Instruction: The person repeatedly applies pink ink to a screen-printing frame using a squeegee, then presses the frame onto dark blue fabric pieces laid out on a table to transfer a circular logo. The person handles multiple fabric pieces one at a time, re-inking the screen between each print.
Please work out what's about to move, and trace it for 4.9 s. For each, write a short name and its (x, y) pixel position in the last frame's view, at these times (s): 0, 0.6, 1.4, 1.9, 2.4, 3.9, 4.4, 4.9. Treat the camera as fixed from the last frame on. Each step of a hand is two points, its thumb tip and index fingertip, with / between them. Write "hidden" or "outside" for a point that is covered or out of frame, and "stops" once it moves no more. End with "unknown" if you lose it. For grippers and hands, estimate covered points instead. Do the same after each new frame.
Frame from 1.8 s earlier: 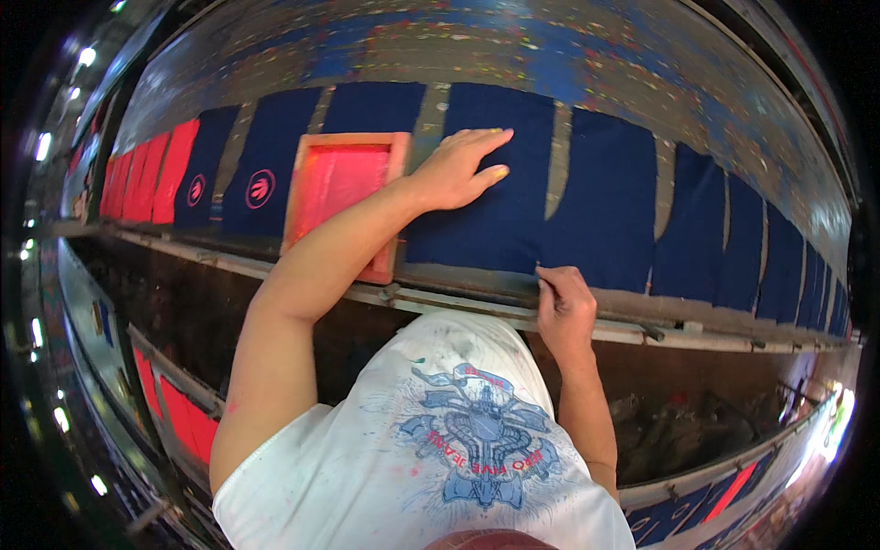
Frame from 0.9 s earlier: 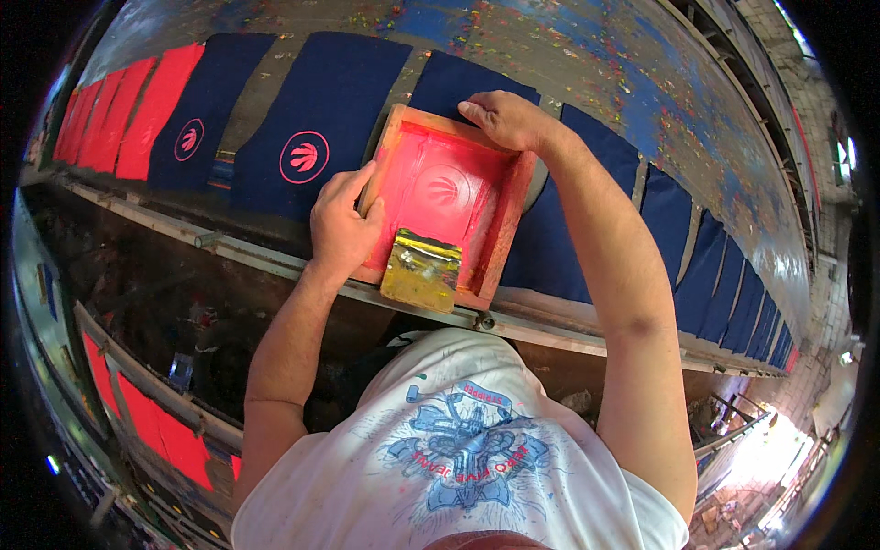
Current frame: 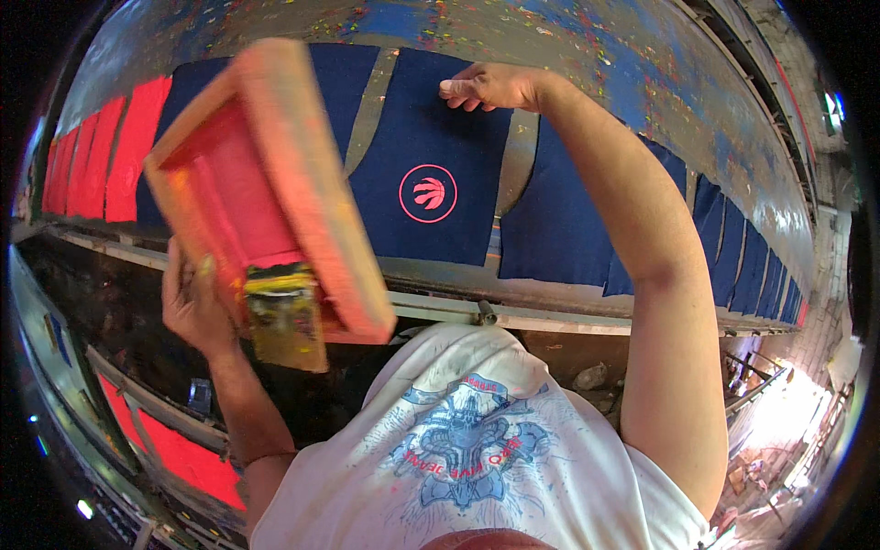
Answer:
wooden screen-printing frame: (261, 199) (350, 177) (565, 228) (562, 232) (567, 235) (572, 239) stops
yellow squeegee: (285, 316) (285, 316) (285, 316) (285, 316) (540, 270) (558, 283) (574, 234) (561, 222)
left hand: (205, 259)/(176, 237) (275, 230)/(243, 200) (508, 235)/(521, 215) (506, 239)/(517, 213) (514, 248)/(521, 207) (517, 233)/(528, 215) stops
right hand: (435, 87)/(439, 98) (521, 280)/(500, 233) (602, 297)/(604, 273) (596, 313)/(612, 289) (588, 306)/(582, 282) (588, 316)/(584, 291) (600, 262)/(596, 238) (592, 250)/(584, 226)

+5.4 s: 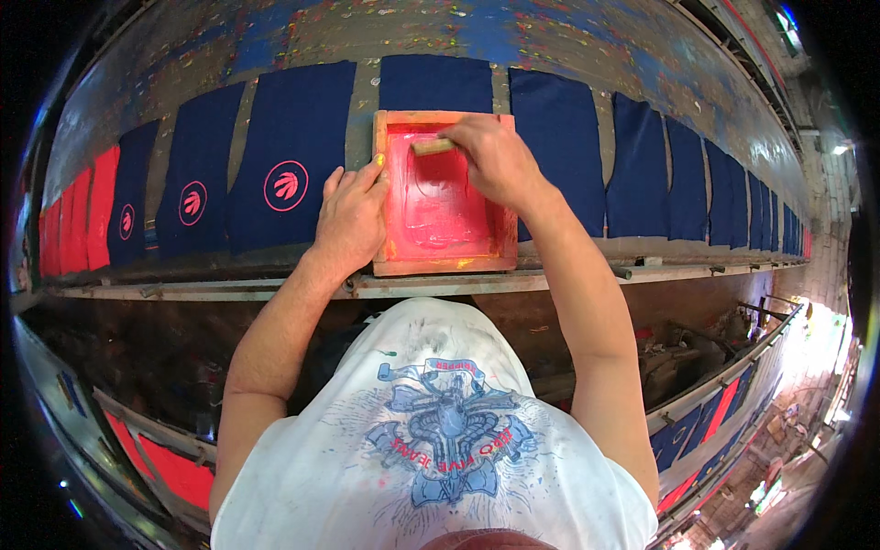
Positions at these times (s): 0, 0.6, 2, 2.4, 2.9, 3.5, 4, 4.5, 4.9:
wooden screen-printing frame: (444, 194) (443, 193) (439, 194) (441, 189) (446, 192) (454, 187) (457, 175) (468, 180) (466, 179)
yellow squeegee: (433, 146) (432, 168) (414, 169) (429, 253) (459, 256) stops
left hand: (376, 201)/(386, 179) (375, 201)/(384, 176) (372, 200)/(376, 176) (376, 196)/(376, 169) (387, 208)/(358, 168) (392, 219)/(360, 167) (396, 204)/(372, 154) (406, 198)/(379, 147) (405, 197)/(376, 146)
right hand: (471, 161)/(445, 141) (465, 177)/(445, 161) (457, 178)/(437, 161) (456, 277)/(440, 252) (433, 112)/(442, 110) (416, 88)/(446, 102) (587, 88)/(569, 78) (551, 232)/(548, 198) (535, 259)/(536, 221)

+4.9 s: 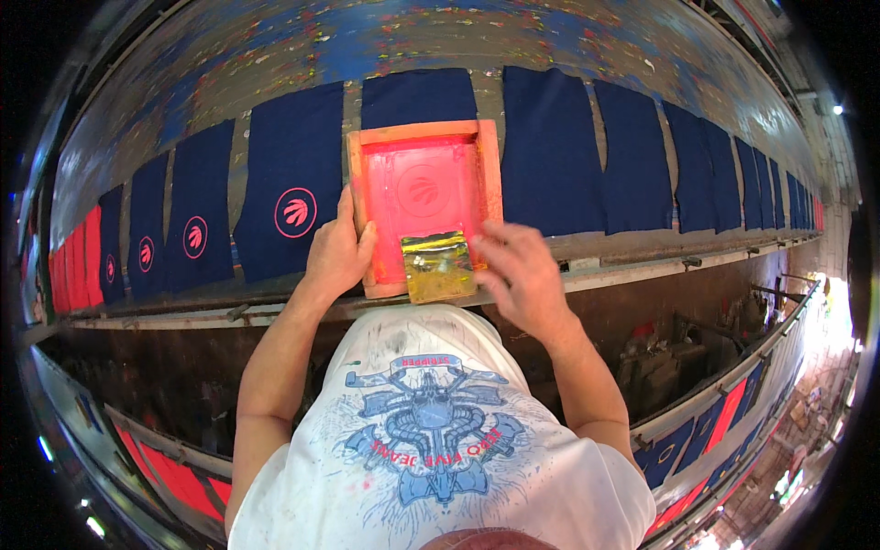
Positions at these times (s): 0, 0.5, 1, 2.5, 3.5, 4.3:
wooden screen-printing frame: (425, 203) (430, 206) (433, 207) (386, 168) (623, 208) (636, 212)
yellow squeegee: (439, 267) (431, 255) (446, 276) (650, 264) stops
dark blue fabric piece: (419, 100) (419, 100) (419, 100) (419, 100) (419, 100) (457, 172)
left hand: (372, 226)/(343, 183) (376, 226)/(349, 183) (382, 227)/(352, 187) (320, 195)/(301, 156) (597, 211)/(576, 190) (405, 265)/(406, 256)
right hand: (484, 273)/(480, 239) (450, 279)/(431, 254) (464, 298)/(441, 274) (485, 272)/(500, 233) (670, 270)/(669, 254) (526, 240)/(533, 237)

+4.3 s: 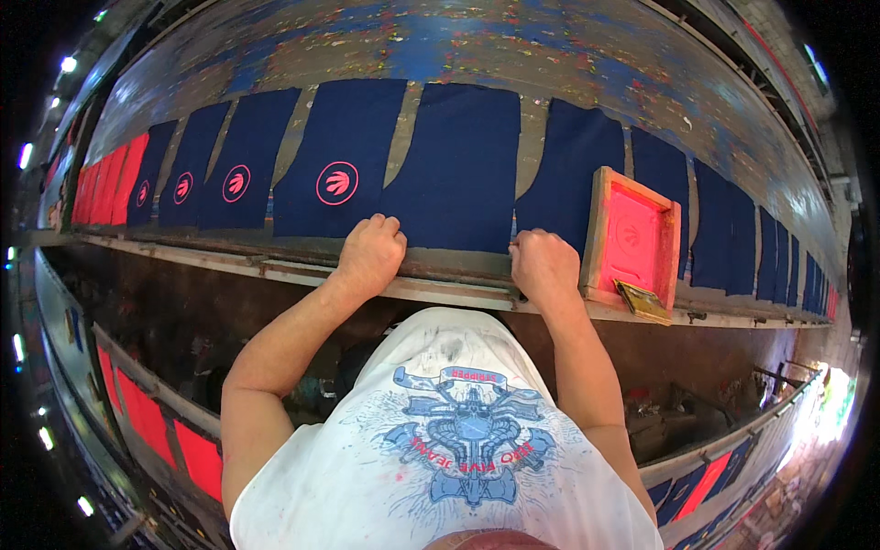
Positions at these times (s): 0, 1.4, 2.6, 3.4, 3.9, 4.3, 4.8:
dark blue fabric piece: (458, 168) (459, 72) (438, 166) (441, 153) (441, 153) (448, 159) (433, 155)
left hand: (391, 251)/(393, 243) (350, 84)/(352, 60) (368, 225)/(367, 219) (474, 224)/(480, 178) (558, 255)/(567, 225) (502, 250)/(505, 243) (481, 240)/(480, 235)
right hand: (516, 249)/(524, 249) (533, 91)/(534, 103) (485, 242)/(486, 238) (628, 273)/(632, 263) (666, 317)/(657, 309) (704, 317)/(706, 308) (539, 244)/(544, 225)

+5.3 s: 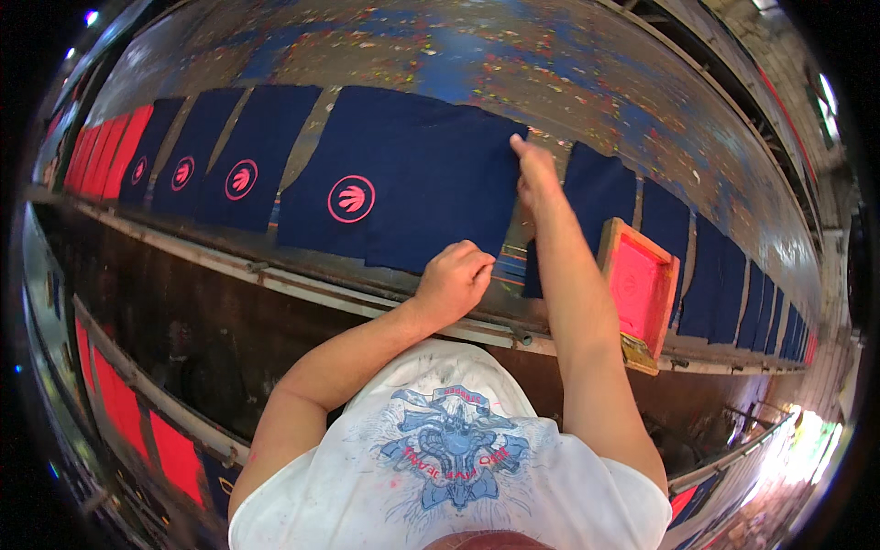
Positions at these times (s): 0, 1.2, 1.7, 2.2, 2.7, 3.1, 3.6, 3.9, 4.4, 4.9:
wooden screen-printing frame: (637, 289) (637, 289) (637, 289) (637, 289) (633, 297) (619, 253) (465, 235) stops
yellow squeegee: (637, 353) (637, 353) (637, 353) (637, 353) (637, 353) (637, 353) (637, 353) (637, 353) (451, 300) (463, 207)
dark blue fabric piece: (447, 186) (450, 192) (481, 140) stops
left hand: (488, 266)/(489, 259) (496, 292)/(498, 282) (479, 245)/(485, 198) (507, 295)/(528, 260) (575, 313)/(575, 281) (538, 253)/(530, 205) (398, 246)/(404, 227) (402, 251)/(407, 240) (405, 252)/(411, 215) (409, 253)/(413, 222)
right hand: (511, 135)/(511, 143) (509, 127)/(524, 113) (702, 269)/(713, 256) (654, 364)/(651, 358) (649, 357)/(641, 346) (632, 337)/(644, 311) (503, 308)/(514, 298) (499, 312)/(513, 293) (462, 325)/(455, 298) (490, 229)/(474, 204)

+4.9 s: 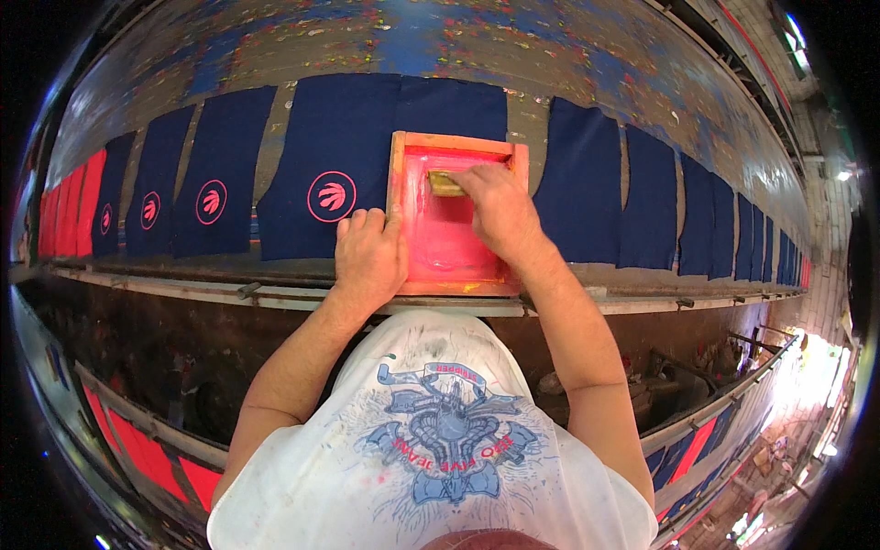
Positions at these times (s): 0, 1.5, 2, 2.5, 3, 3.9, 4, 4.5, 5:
yellow squeegee: (447, 183) (444, 166) (454, 200) (452, 257) (450, 272) (447, 264) (441, 269) (393, 251) (393, 251)
left hand: (399, 240)/(397, 208) (387, 236)/(391, 221) (386, 238)/(391, 219) (387, 239)/(392, 213) (388, 240)/(392, 214) (385, 241)/(387, 228) (380, 239)/(383, 224) (509, 260)/(515, 253) (527, 239)/(520, 229)
right hand: (479, 201)/(457, 178) (472, 180)/(452, 155) (491, 207)/(465, 189) (488, 261)/(462, 247) (474, 287)/(454, 268) (467, 295)/(451, 267) (456, 309)/(449, 277) (607, 258)/(605, 255) (620, 199)/(619, 192)

